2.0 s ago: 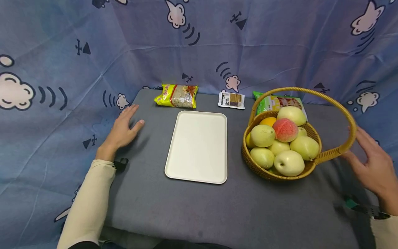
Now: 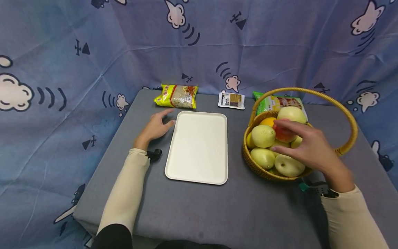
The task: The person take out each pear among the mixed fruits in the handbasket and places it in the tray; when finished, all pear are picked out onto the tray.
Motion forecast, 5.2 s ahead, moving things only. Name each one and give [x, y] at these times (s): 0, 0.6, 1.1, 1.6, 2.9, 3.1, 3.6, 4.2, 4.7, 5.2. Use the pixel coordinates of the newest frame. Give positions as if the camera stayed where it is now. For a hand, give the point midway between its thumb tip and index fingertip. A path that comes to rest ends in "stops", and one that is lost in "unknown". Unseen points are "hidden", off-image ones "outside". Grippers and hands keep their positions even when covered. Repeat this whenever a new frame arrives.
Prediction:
pale green pear: [263, 136] [263, 136] [261, 135] [256, 131] [192, 106] [190, 106] [188, 113] stops
right hand: [278, 138] [270, 137] [268, 136] [263, 131] [198, 104] [196, 104] [194, 111] [194, 112] [197, 117] [214, 145]

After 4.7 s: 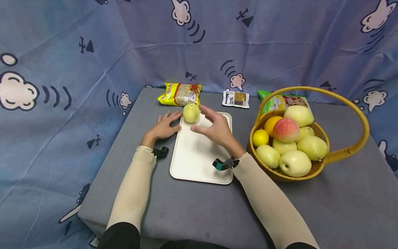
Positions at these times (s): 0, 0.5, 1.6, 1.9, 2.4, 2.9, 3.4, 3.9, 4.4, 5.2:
pale green pear: [295, 163] [295, 163] [295, 163] [295, 161] [293, 163] [293, 163] [292, 156] [266, 135] [234, 120] [210, 113]
right hand: [202, 117] [221, 144] [302, 163] [302, 161] [292, 161] [295, 162] [296, 155] [270, 134] [239, 118] [216, 111]

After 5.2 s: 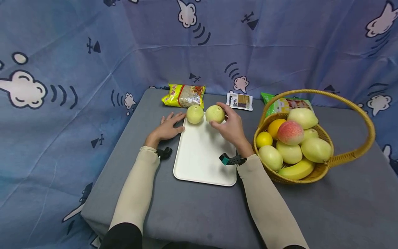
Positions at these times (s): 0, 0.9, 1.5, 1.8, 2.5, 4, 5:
right hand: [220, 112] [219, 112] [220, 122] [233, 136] [299, 161] [272, 160] [276, 152]

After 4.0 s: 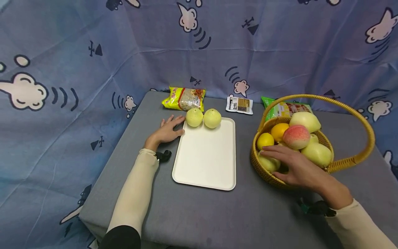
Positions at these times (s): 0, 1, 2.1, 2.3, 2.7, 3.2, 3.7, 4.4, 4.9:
pale green pear: [269, 163] [272, 157] [248, 139] [235, 137] [214, 131] [198, 131] [193, 134] stops
right hand: [272, 164] [276, 156] [254, 137] [242, 135] [221, 130] [204, 128] [200, 131] [201, 131] [221, 143]

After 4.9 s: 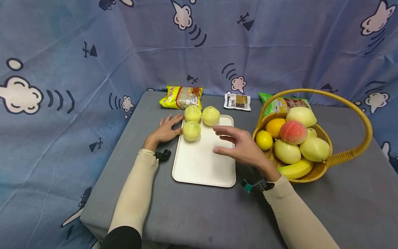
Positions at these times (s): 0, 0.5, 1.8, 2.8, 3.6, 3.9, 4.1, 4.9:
pale green pear: [315, 149] [315, 149] [310, 148] [307, 149] [301, 144] [286, 141] [272, 137] [221, 129]
right hand: [220, 140] [277, 150] [312, 149] [311, 147] [305, 141] [294, 138] [280, 133] [227, 124]

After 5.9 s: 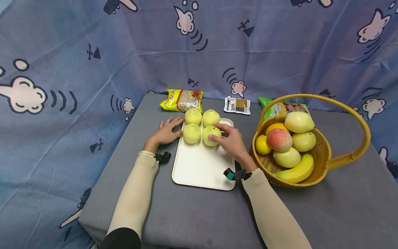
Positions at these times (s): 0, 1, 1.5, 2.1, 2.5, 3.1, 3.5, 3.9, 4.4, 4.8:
pale green pear: [287, 158] [287, 158] [287, 158] [287, 158] [284, 155] [290, 156] [301, 161] [297, 161] [272, 156] [241, 155]
right hand: [217, 130] [255, 151] [298, 154] [294, 153] [289, 155] [292, 157] [301, 160] [295, 158] [271, 154] [240, 153]

